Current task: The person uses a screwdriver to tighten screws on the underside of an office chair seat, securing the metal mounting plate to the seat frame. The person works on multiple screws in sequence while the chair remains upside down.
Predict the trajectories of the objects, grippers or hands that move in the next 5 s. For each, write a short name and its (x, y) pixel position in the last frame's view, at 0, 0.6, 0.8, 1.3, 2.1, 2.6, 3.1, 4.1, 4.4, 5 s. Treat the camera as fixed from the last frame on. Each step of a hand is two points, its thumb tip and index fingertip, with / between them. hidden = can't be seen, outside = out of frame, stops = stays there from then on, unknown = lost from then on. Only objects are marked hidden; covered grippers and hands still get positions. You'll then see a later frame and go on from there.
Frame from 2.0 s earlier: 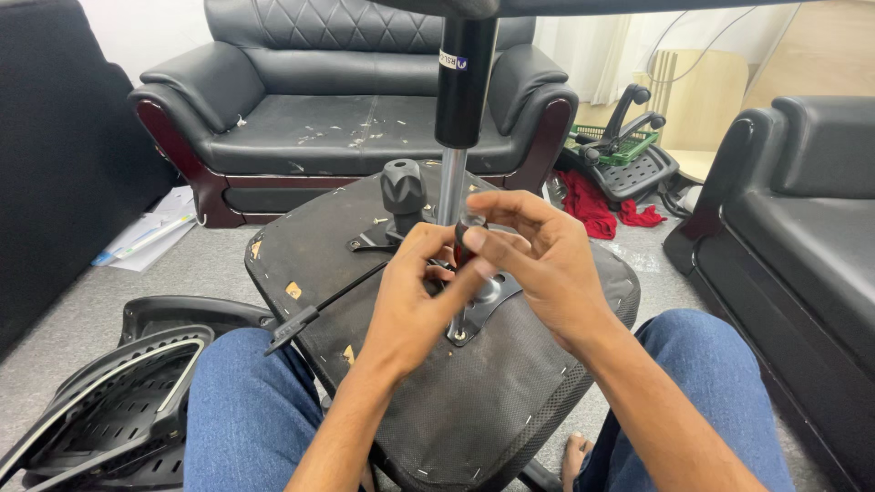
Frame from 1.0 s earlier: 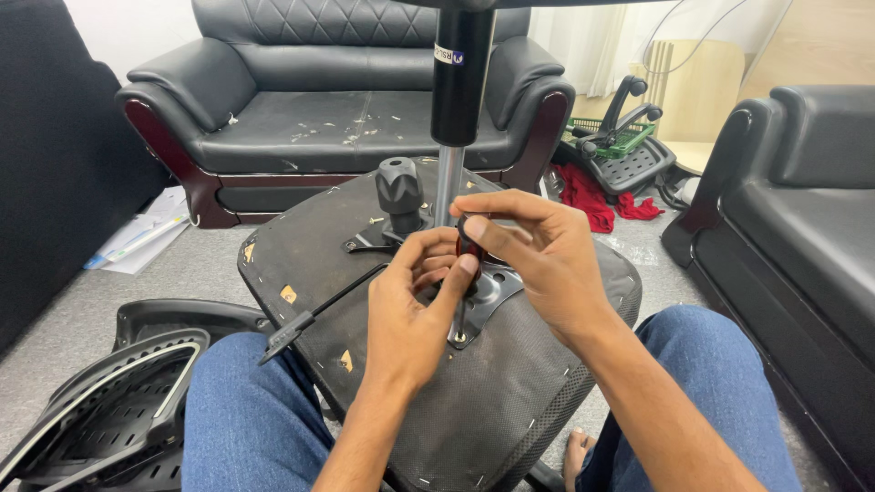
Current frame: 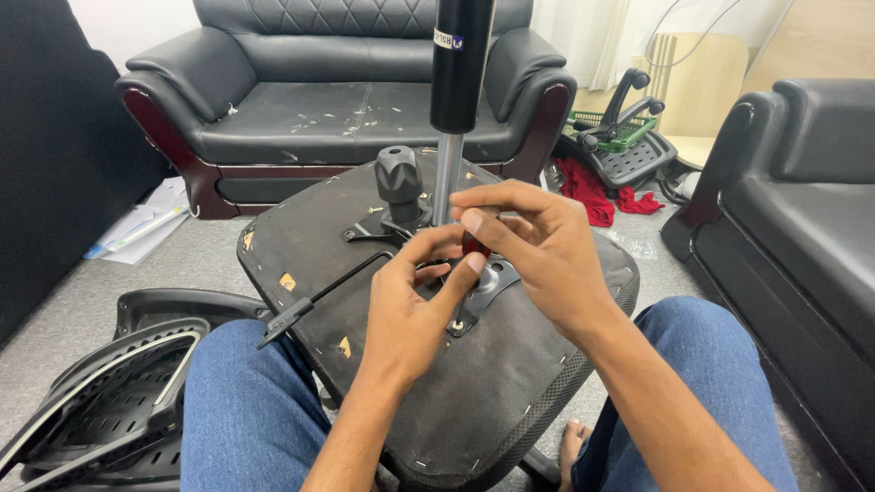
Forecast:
red and black screwdriver: (472, 247) (462, 269) (472, 272) (476, 272) (464, 254) (466, 254) (473, 250) (472, 252) (471, 278) (482, 272)
left hand: (479, 261)/(470, 235) (455, 246)/(466, 240) (496, 273)/(463, 231) (500, 284)/(464, 239) (459, 252)/(462, 231) (461, 256)/(464, 233) (471, 258)/(467, 233) (477, 266)/(466, 245) (497, 286)/(478, 252) (501, 290)/(469, 253)
right hand: (475, 221)/(461, 203) (459, 237)/(451, 209) (445, 242)/(447, 219) (453, 234)/(461, 219) (471, 227)/(460, 199) (474, 221)/(459, 201) (479, 219)/(457, 197) (484, 224)/(458, 200) (448, 250)/(455, 232) (453, 232)/(479, 223)

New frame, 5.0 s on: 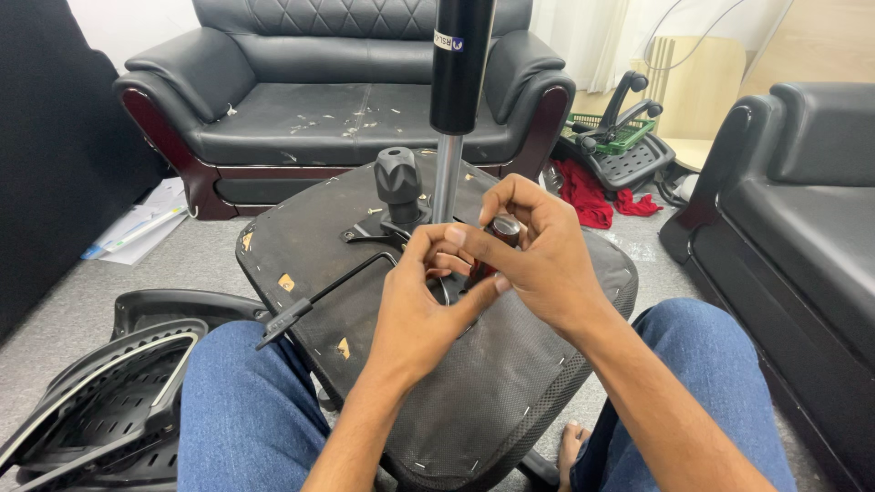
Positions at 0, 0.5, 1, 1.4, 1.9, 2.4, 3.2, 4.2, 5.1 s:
red and black screwdriver: (481, 269) (470, 262) (462, 255) (466, 256) (470, 255) (475, 253) (466, 254) (463, 257) (473, 253)
left hand: (501, 287)/(468, 250) (484, 287)/(465, 234) (473, 270)/(470, 247) (458, 256)/(464, 237) (461, 251)/(445, 223) (483, 271)/(465, 229) (479, 283)/(470, 263) (475, 358)/(464, 299) (471, 354)/(460, 297)
right hand: (453, 229)/(479, 220) (460, 223)/(480, 198) (463, 224)/(471, 198) (468, 238)/(455, 195) (475, 231)/(463, 190) (477, 241)/(454, 200) (454, 230)/(454, 217) (462, 240)/(449, 218) (454, 232)/(469, 222)

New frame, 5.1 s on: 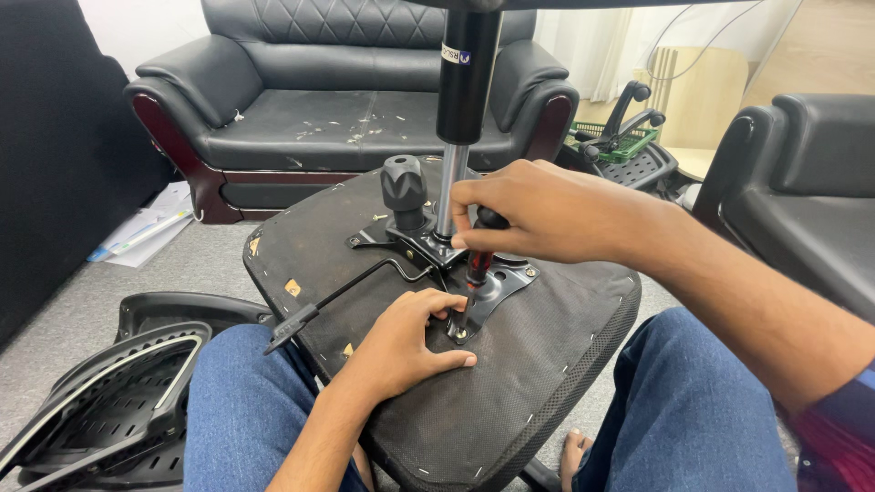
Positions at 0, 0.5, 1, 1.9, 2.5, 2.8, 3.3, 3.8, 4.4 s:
right hand: (460, 243)/(475, 232) (480, 241)/(495, 231) (472, 237)/(486, 233) (474, 245)/(487, 237) (490, 269)/(481, 241) (483, 270)/(480, 243) (484, 269)/(481, 244) (485, 273)/(480, 247) (474, 246)/(478, 227)

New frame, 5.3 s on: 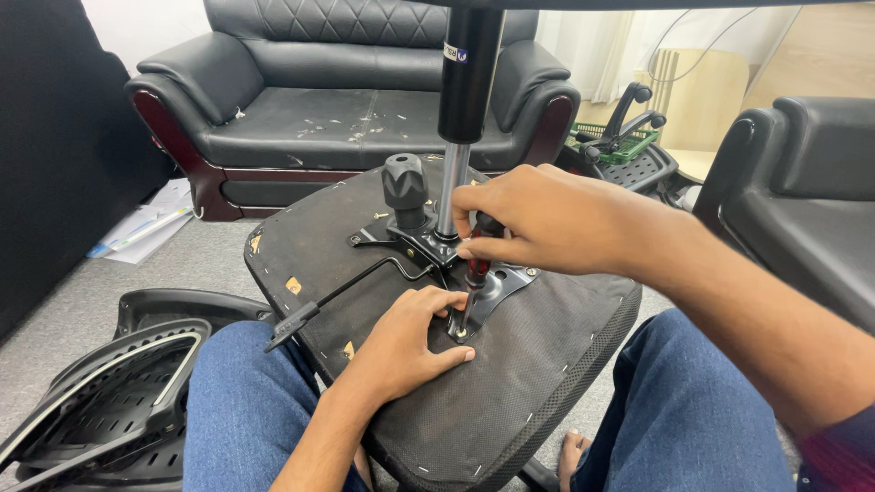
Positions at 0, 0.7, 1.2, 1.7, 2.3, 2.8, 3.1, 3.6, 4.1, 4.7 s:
left hand: (471, 357)/(468, 299) (469, 368)/(464, 316) (470, 367)/(462, 315) (470, 367)/(466, 315) (470, 366)/(459, 321) (470, 364)/(459, 321) (469, 363)/(458, 322) (469, 365)/(458, 320) (470, 363)/(459, 322) (469, 358)/(462, 313)
right hand: (471, 251)/(475, 234) (469, 262)/(453, 238) (489, 267)/(473, 245) (476, 264)/(475, 238) (471, 251)/(485, 231) (460, 243)/(479, 231) (474, 263)/(478, 240) (472, 263)/(474, 235) (477, 279)/(469, 260) (462, 264)/(480, 237)

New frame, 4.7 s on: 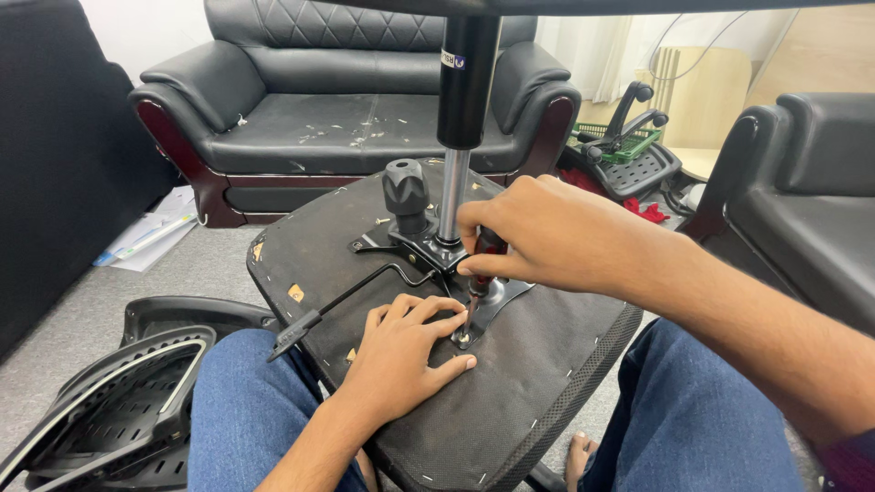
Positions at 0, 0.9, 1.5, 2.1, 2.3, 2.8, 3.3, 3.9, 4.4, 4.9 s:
red and black screwdriver: (480, 282) (494, 282) (495, 276) (493, 269) (486, 270) (493, 267) (490, 285) (478, 267) (496, 271) (507, 291)
left hand: (470, 366)/(462, 320) (468, 368)/(462, 318) (469, 368)/(463, 317) (477, 319)/(469, 309) (473, 317)/(474, 304) (478, 324)/(473, 309) (484, 335)/(473, 313) (472, 318)/(477, 303) (471, 316)/(477, 302) (481, 329)/(476, 303)
right hand: (460, 273)/(478, 245) (473, 286)/(500, 261) (485, 290)/(499, 261) (477, 291)/(464, 246) (492, 276)/(463, 255) (474, 292)/(460, 244) (474, 274)/(478, 248) (486, 272)/(474, 227) (490, 260)/(471, 223) (479, 272)/(473, 246)

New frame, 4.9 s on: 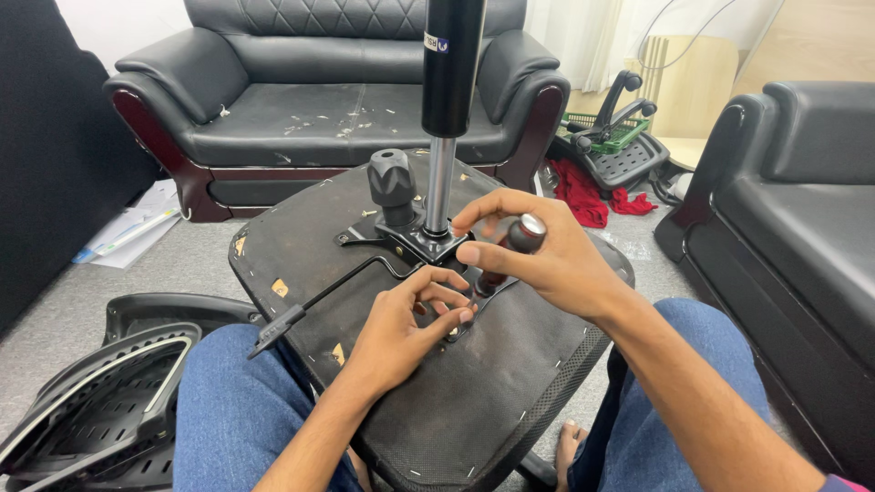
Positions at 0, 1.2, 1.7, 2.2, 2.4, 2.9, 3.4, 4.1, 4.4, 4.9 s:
red and black screwdriver: (495, 276) (459, 253) (479, 266) (477, 265) (482, 260) (482, 265) (476, 258) (480, 263) (473, 268) (472, 254)
left hand: (470, 315)/(464, 289) (457, 305)/(466, 297) (465, 309)/(465, 301) (446, 315)/(459, 292) (460, 330)/(461, 308) (464, 324)/(462, 309) (455, 330)/(455, 312) stops
right hand: (466, 256)/(460, 231) (476, 225)/(457, 186) (463, 240)/(488, 214) (472, 249)/(491, 223) (465, 233)/(493, 224) (487, 282)/(478, 264) (472, 273)/(464, 244) (479, 275)/(465, 253) (456, 258)/(474, 230) (466, 260)/(463, 240)

